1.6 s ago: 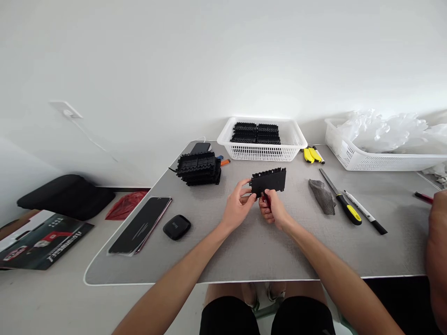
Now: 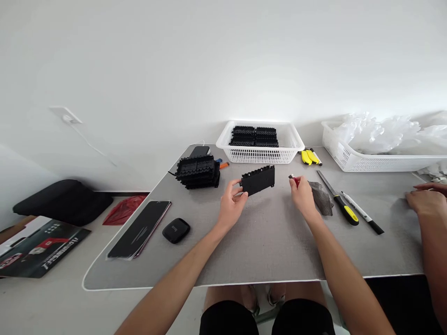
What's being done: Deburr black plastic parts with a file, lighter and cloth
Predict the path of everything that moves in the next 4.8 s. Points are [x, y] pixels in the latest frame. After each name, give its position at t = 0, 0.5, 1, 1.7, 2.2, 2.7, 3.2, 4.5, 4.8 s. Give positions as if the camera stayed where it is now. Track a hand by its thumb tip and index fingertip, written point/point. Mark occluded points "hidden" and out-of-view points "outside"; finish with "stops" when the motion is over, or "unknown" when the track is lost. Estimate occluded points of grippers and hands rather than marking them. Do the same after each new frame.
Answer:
black rectangular plastic part: [258, 181] [255, 179] [260, 192] [264, 186] [260, 184] [261, 185] [264, 188] [259, 188] [260, 189]
red lighter: [295, 180] [293, 188] [299, 194] stops
metal file with yellow and black handle: [336, 197] [336, 197] [336, 197] [336, 197] [336, 196] [317, 168] [287, 180] [271, 199] [275, 197]
left hand: [248, 193]/[243, 182] [246, 192]/[241, 183] [243, 200]/[249, 203] [256, 198]/[245, 177] [254, 196]/[249, 182] [254, 196]/[247, 180] [255, 199]/[250, 184] [258, 201]/[253, 189] [259, 201]/[254, 189]
right hand: [292, 179]/[293, 183] [290, 187]/[289, 187] [271, 190]/[268, 184] [275, 186]/[274, 183] [336, 199]/[339, 202] [315, 174]/[317, 169] [285, 184]/[284, 182] [274, 199]/[277, 206] [277, 197]/[281, 205]

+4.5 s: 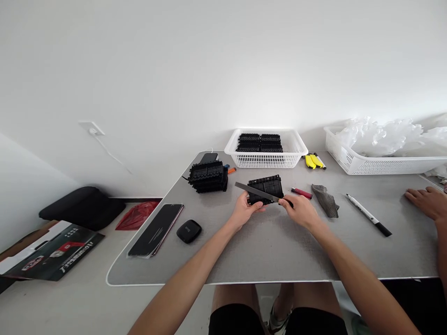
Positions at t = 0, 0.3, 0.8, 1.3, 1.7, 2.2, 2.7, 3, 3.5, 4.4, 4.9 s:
metal file with yellow and black handle: [277, 200] [281, 199] [288, 194] [282, 195] [283, 195] [280, 197] [281, 196] [288, 193] [287, 194] [292, 190] [289, 191]
right hand: [280, 201]/[283, 208] [283, 199]/[287, 207] [288, 195]/[292, 203] [286, 196]/[289, 203] [286, 195]/[289, 203] [284, 196]/[288, 206] [284, 196]/[288, 207] [289, 193]/[293, 205] [288, 194]/[291, 204] [294, 190]/[297, 201] [291, 191]/[296, 203]

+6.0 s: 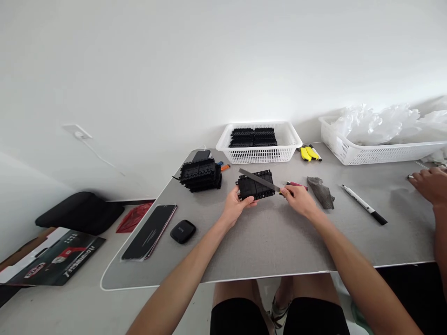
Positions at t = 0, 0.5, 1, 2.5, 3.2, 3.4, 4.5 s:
metal file with yellow and black handle: [279, 190] [280, 190] [281, 189] [283, 188] [282, 188] [292, 183] [287, 184]
right hand: [281, 190]/[286, 200] [281, 190]/[285, 201] [282, 190]/[286, 198] [285, 189]/[289, 192] [284, 189]/[287, 192] [297, 184]/[298, 188] [290, 184]/[291, 189]

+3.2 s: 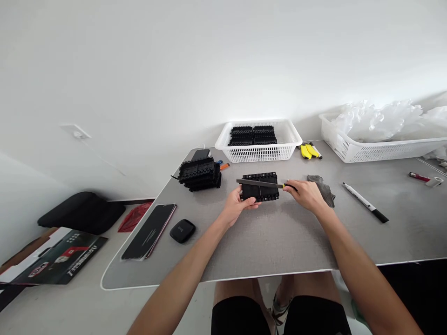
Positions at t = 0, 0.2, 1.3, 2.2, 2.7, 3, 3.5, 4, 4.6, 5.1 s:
metal file with yellow and black handle: [281, 186] [292, 181] [287, 182] [279, 187] [283, 188] [290, 184] [295, 181] [293, 181] [284, 178] [289, 175]
right hand: [283, 188]/[287, 191] [297, 182]/[298, 186] [289, 183]/[291, 187] [282, 185]/[285, 193] [285, 186]/[290, 197] [292, 183]/[294, 193] [296, 180]/[301, 192] [294, 179]/[298, 192] [275, 190]/[280, 187] [280, 184]/[281, 181]

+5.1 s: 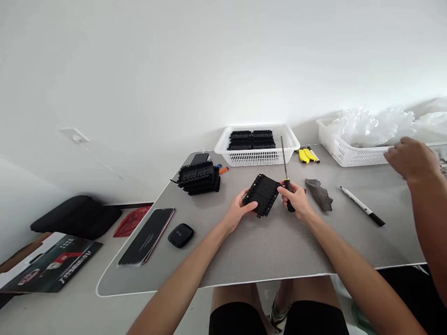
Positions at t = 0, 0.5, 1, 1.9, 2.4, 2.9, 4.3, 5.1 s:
black rectangular plastic part: [261, 195] [254, 198] [252, 197] [247, 193] [245, 192] [245, 193] [243, 193] [260, 196]
metal file with yellow and black handle: [287, 179] [277, 183] [267, 194] [274, 188] [275, 187] [272, 188] [276, 186] [286, 180]
left hand: [258, 203]/[256, 189] [255, 198]/[251, 190] [253, 197]/[248, 188] [249, 194]/[243, 190] [247, 194]/[241, 188] [246, 193]/[240, 186] [243, 193]/[238, 185] [254, 198]/[248, 187]
right hand: [278, 188]/[279, 185] [277, 187]/[273, 191] [270, 198]/[270, 202] [274, 193]/[277, 198] [276, 192]/[278, 198] [275, 193]/[277, 200] [277, 190]/[279, 199] [277, 189]/[278, 186]

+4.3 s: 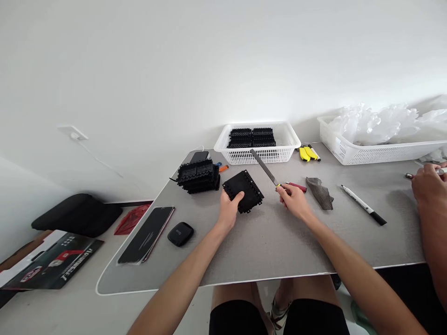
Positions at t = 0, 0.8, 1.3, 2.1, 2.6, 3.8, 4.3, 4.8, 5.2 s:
black rectangular plastic part: [243, 191] [260, 194] [260, 197] [255, 194] [253, 192] stops
metal file with yellow and black handle: [277, 184] [287, 178] [282, 179] [269, 195] [274, 193] [273, 191] [279, 188] [284, 186] [281, 187]
left hand: [244, 191]/[238, 183] [255, 196]/[249, 185] [261, 206]/[253, 187] [257, 200]/[249, 188] [255, 199]/[247, 187] stops
right hand: [277, 188]/[280, 198] [278, 188]/[279, 184] [282, 184]/[279, 188] [272, 197]/[276, 202] [275, 195]/[279, 199] [276, 194]/[280, 196] [281, 191]/[283, 193] stops

